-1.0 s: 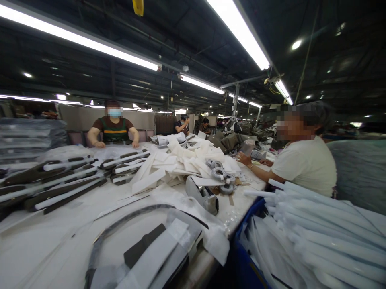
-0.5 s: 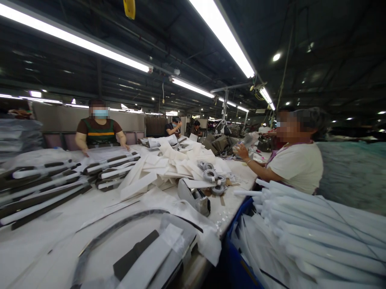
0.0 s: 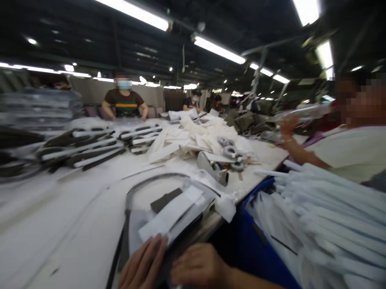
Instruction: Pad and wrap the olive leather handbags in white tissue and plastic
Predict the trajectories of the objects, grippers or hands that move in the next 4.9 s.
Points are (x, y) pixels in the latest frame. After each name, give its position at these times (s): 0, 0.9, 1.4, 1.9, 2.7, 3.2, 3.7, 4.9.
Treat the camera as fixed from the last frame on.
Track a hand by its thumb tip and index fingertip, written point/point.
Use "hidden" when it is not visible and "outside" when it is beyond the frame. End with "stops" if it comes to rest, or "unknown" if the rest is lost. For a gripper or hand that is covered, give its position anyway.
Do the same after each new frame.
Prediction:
left hand: (155, 262)/(169, 241) (155, 260)/(161, 252) unknown
right hand: (186, 281)/(176, 275) (156, 229)/(159, 227) (157, 223)/(156, 222) (171, 209)/(167, 208) unknown

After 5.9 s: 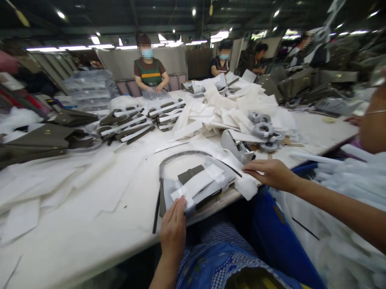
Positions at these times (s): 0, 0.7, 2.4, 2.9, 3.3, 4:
piece of clear tape: (247, 173) (178, 193) (184, 199) (181, 195) (181, 195) (178, 191)
right hand: (247, 173)/(243, 172) (188, 194)/(191, 191) (185, 199)/(183, 192) (182, 187)/(182, 191) (181, 190)/(182, 183) (176, 187)/(178, 180)

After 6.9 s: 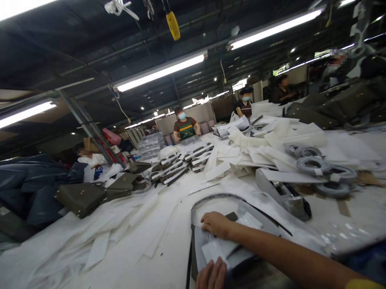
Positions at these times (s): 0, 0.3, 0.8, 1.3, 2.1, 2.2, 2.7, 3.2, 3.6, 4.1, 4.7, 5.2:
olive handbag wrapped in plastic: (228, 241) (229, 237) (218, 233) (215, 236) (211, 247) (212, 250) (216, 250) (222, 240) (217, 224) (216, 225) (213, 233) (211, 236)
coiled strap in plastic: hidden hidden hidden (309, 161) (219, 222) (207, 217) (199, 201) (193, 197) (192, 188) (199, 191) (205, 197) (208, 200)
small cardboard strip: hidden hidden hidden hidden hidden hidden hidden hidden hidden (345, 211) (217, 199) (216, 209)
left hand: (218, 267)/(227, 259) (198, 267)/(200, 254) (189, 232)/(176, 224) (170, 221)/(170, 213) (180, 196)/(186, 205) (184, 197)/(187, 203) (188, 201)/(192, 199) (186, 192)/(185, 193) (186, 187)/(182, 184) (192, 189)/(191, 188) (202, 194)/(206, 193) (207, 200)/(207, 190)
right hand: (201, 223)/(201, 225) (234, 210)/(232, 205) (248, 210)/(247, 191) (307, 171)/(300, 164) (223, 221)/(224, 227) (207, 219)/(208, 223) (193, 211)/(188, 205) (273, 183)/(269, 191) (331, 197)/(346, 203) (332, 200)/(339, 208) (224, 205)/(222, 207) (214, 200)/(208, 205)

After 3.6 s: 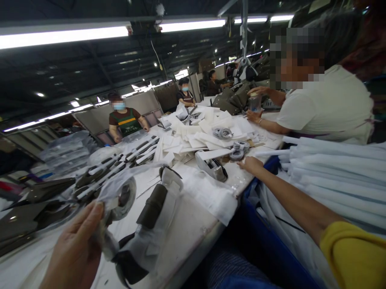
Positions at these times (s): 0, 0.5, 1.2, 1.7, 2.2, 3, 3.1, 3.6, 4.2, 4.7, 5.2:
olive handbag wrapped in plastic: (154, 225) (156, 225) (145, 241) (142, 246) (137, 251) (154, 226) (154, 224) (154, 224) (157, 220) (158, 224) (159, 225)
coiled strap in plastic: (121, 199) (133, 198) (135, 205) (138, 207) (136, 213) hidden hidden hidden hidden (146, 201) (148, 198)
small cardboard strip: hidden (242, 169) (153, 199) (146, 214) (137, 211) (147, 206) (148, 204) (147, 203) (145, 205) (143, 216) (145, 209)
left hand: (108, 203)/(106, 199) (122, 201)/(124, 199) (128, 204)/(138, 199) (134, 209)/(139, 195) (133, 208)/(140, 206) (142, 210)/(144, 201) (143, 210)/(145, 199) (145, 212)/(145, 201) (148, 219)/(144, 203) (144, 215)/(140, 207) (144, 213)/(138, 204)
right hand: (237, 163)/(243, 164) (237, 164)/(240, 168) (159, 203)/(161, 204) (139, 207)/(138, 213) unknown

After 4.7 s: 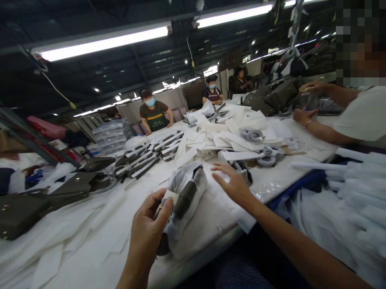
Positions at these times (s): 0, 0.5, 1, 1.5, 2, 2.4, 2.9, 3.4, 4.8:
small cardboard strip: (170, 198) (173, 192) (171, 191) (179, 191) (180, 192) (180, 194) (178, 194) (181, 194) hidden
piece of clear tape: hidden hidden (247, 190) (180, 199) (181, 196) (185, 196) (184, 197) (185, 195) hidden
left hand: (173, 197)/(168, 190) (172, 196)/(166, 188) (171, 194)/(164, 186) (176, 198)/(169, 188) (177, 202)/(172, 192) (175, 203)/(171, 192) (175, 199)/(170, 190) (181, 201)/(175, 192) unknown
right hand: (215, 175)/(213, 172) (241, 161)/(238, 167) (243, 181)/(245, 185) (180, 199)/(184, 203) (184, 196)/(185, 202) (189, 194)/(186, 191) (187, 196)/(187, 200) (180, 193)/(178, 195) (286, 153)/(291, 155)

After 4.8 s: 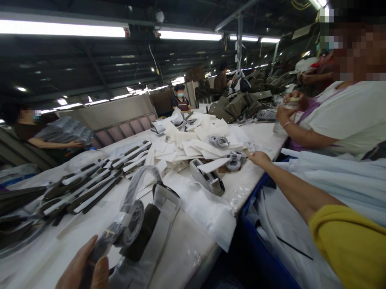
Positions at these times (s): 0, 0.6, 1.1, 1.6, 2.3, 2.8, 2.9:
brown hang tag with string: (247, 153) (250, 153) (221, 175) (182, 247) (162, 287) outside outside
right hand: (248, 157)/(251, 158) (250, 141)/(249, 143) (213, 151)/(216, 154) (176, 218)/(173, 212) (168, 267)/(160, 261) outside/(150, 261) outside/(148, 275)

